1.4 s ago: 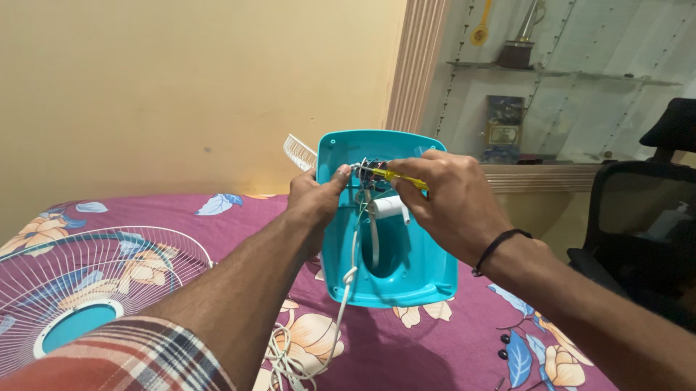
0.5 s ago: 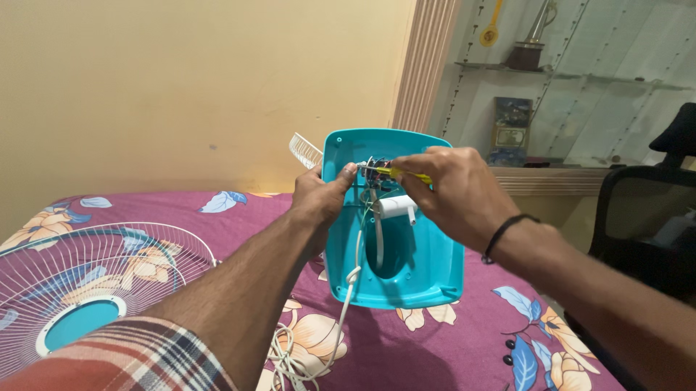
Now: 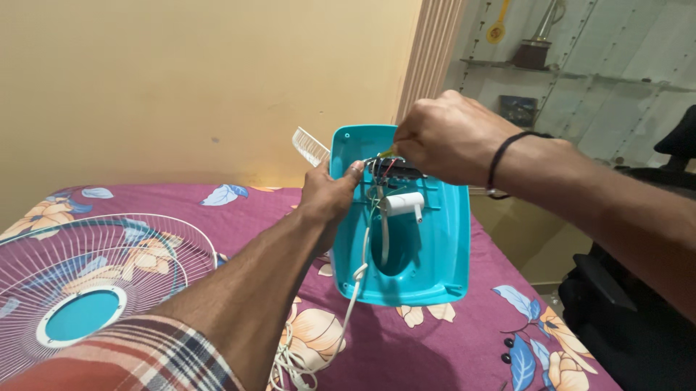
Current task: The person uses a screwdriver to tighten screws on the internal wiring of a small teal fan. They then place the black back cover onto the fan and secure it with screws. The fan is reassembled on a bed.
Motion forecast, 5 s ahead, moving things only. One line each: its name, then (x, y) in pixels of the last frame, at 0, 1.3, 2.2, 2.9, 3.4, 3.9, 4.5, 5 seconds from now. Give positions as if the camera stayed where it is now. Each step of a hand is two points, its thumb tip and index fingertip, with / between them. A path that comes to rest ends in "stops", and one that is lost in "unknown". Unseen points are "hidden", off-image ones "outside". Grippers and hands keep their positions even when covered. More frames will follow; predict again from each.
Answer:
yellow screwdriver: (391, 153) (421, 168) (411, 166) (403, 156) (398, 153) (410, 169) (430, 165) (418, 170)
left hand: (361, 161)/(359, 159) (371, 161)/(361, 167) (367, 160)/(352, 166) (371, 161)/(363, 169) stops
right hand: (402, 143)/(406, 154) (424, 176)/(427, 152) (422, 181)/(410, 160) (410, 161)/(395, 148) (406, 149)/(416, 153) (421, 158)/(412, 180) (429, 179)/(431, 155) (423, 181)/(417, 162)

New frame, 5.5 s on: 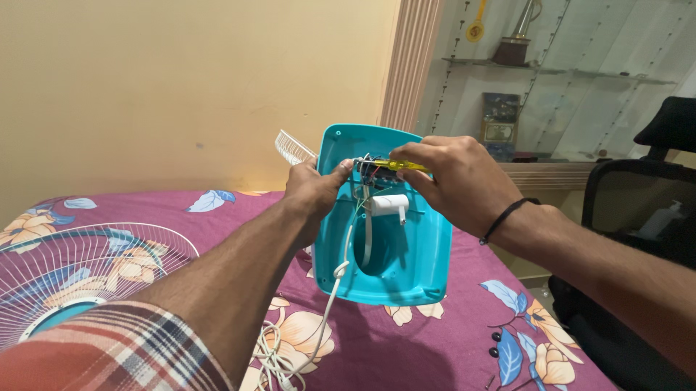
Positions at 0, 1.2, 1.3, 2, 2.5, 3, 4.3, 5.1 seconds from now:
yellow screwdriver: (395, 165) (387, 149) (394, 155) (401, 159) (394, 157) (393, 150) (383, 145) (410, 158)
right hand: (399, 175)/(394, 159) (391, 134)/(410, 155) (400, 140)/(404, 170) (406, 171)/(399, 153) (407, 165)/(397, 152) (398, 160)/(392, 149) (393, 150)/(380, 144) (412, 165)/(408, 148)

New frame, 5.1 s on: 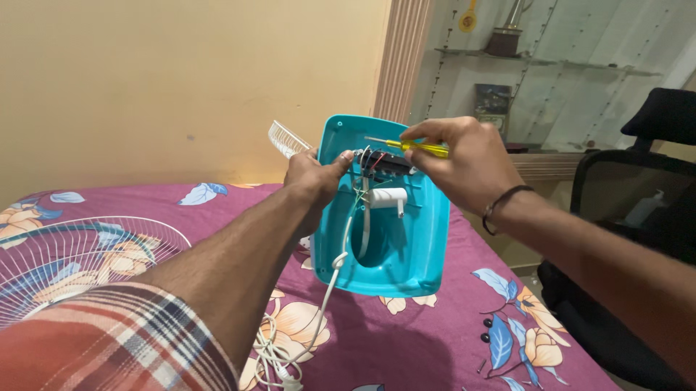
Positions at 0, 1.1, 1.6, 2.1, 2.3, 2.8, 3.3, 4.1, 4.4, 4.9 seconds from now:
teal table fan: (382, 206) (385, 207) (389, 210) (389, 214) (388, 217) (378, 211) (392, 236) (406, 294) (418, 313) (419, 322)
yellow screwdriver: (409, 146) (390, 143) (386, 148) (386, 146) (390, 147) (378, 160) (461, 164) (478, 270) (507, 331) (515, 389)
left hand: (353, 154)/(344, 163) (353, 153)/(346, 161) (355, 156)/(344, 160) (361, 160)/(343, 166) (362, 162)/(350, 167) (350, 158)/(346, 162) (375, 186)/(366, 188) (400, 292)/(386, 286) (392, 350)/(361, 324) outside
right hand: (411, 152)/(406, 135) (397, 140)/(388, 136) (399, 149)/(388, 148) (397, 141)/(385, 141) (394, 141)/(400, 149) (392, 154)/(386, 164) (465, 172)/(456, 161) (522, 295)/(515, 285) (549, 349)/(541, 339) outside

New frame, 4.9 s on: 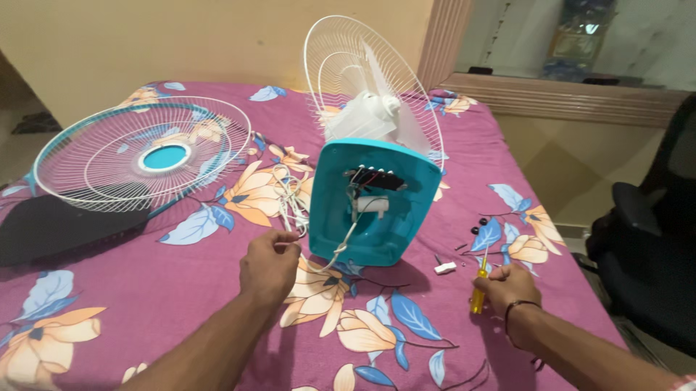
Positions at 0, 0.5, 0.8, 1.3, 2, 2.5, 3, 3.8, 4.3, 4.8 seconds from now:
teal table fan: (372, 185) (372, 185) (370, 177) (378, 127) (376, 100) (391, 140) (386, 183) (388, 172) stops
yellow screwdriver: (480, 286) (459, 282) (463, 289) stops
left hand: (296, 245)/(293, 238) (307, 230)/(292, 213) (316, 207)/(311, 211) (314, 112)/(306, 134) (336, 158)/(333, 169) (337, 197)/(305, 177) (324, 234)/(305, 209) (319, 208)/(298, 187) (254, 183)/(253, 178) (127, 209)/(119, 205)
right hand: (476, 282)/(487, 285) (460, 276)/(466, 279) (426, 241)/(434, 232) (405, 170)/(402, 178) (410, 130)/(400, 146) (428, 172)/(419, 183) (421, 235)/(420, 229) (409, 215)/(408, 216) (324, 171)/(327, 176) (210, 187)/(224, 178)

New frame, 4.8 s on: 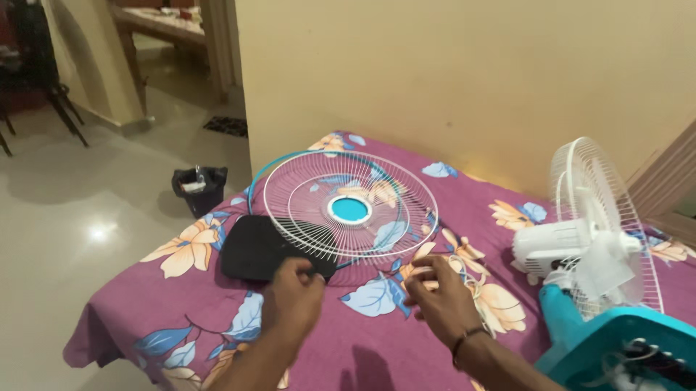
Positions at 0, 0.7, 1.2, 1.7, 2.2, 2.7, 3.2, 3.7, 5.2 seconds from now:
teal table fan: (609, 315) (609, 315) (609, 315) (609, 315) (609, 315) (609, 315) (535, 309) (535, 281) (509, 183)
black vented fan base cover: (276, 249) (241, 243) (212, 242) (154, 177) (408, 219) (650, 267) outside outside (636, 191)
left hand: (319, 277)/(306, 266) (195, 260)/(199, 266) (166, 248)/(173, 248) (88, 189)/(94, 185) (345, 142)/(357, 142) (500, 216)/(496, 216) (579, 315)/(548, 298) (587, 257)/(562, 256) (557, 117)/(581, 125)
right hand: (407, 279)/(414, 267) (347, 244)/(357, 235) (301, 247)/(307, 228) (311, 251)/(312, 240) (467, 226)/(476, 208) outside outside outside outside

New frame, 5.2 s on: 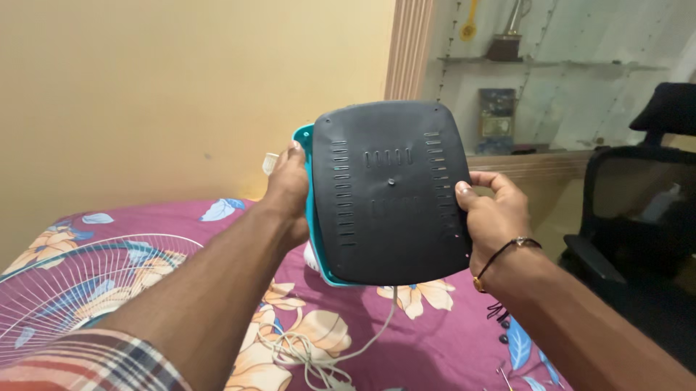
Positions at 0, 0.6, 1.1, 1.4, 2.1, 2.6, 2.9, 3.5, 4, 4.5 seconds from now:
teal table fan: (311, 209) (314, 236) (310, 243) (314, 244) (339, 275) (332, 274) (328, 275) (327, 281) hidden hidden
black vented fan base cover: (391, 189) (384, 175) (384, 185) (388, 186) (382, 185) (366, 181) (365, 183) (362, 187) (357, 190) (359, 193)
left hand: (295, 144)/(324, 144) (296, 127)/(325, 133) (303, 129)/(315, 125) (317, 130)/(303, 117) (326, 133)/(310, 116) (302, 129)/(290, 118) (305, 131)/(291, 119) (301, 131)/(288, 127) stops
right hand: (461, 185)/(462, 179) (445, 176)/(443, 168) (445, 183)/(443, 173) (447, 186)/(454, 169) (437, 191)/(442, 183) (427, 193)/(433, 179) (428, 167)/(433, 165) (408, 135)/(405, 120) (396, 139)/(403, 117) (414, 121)/(390, 141)

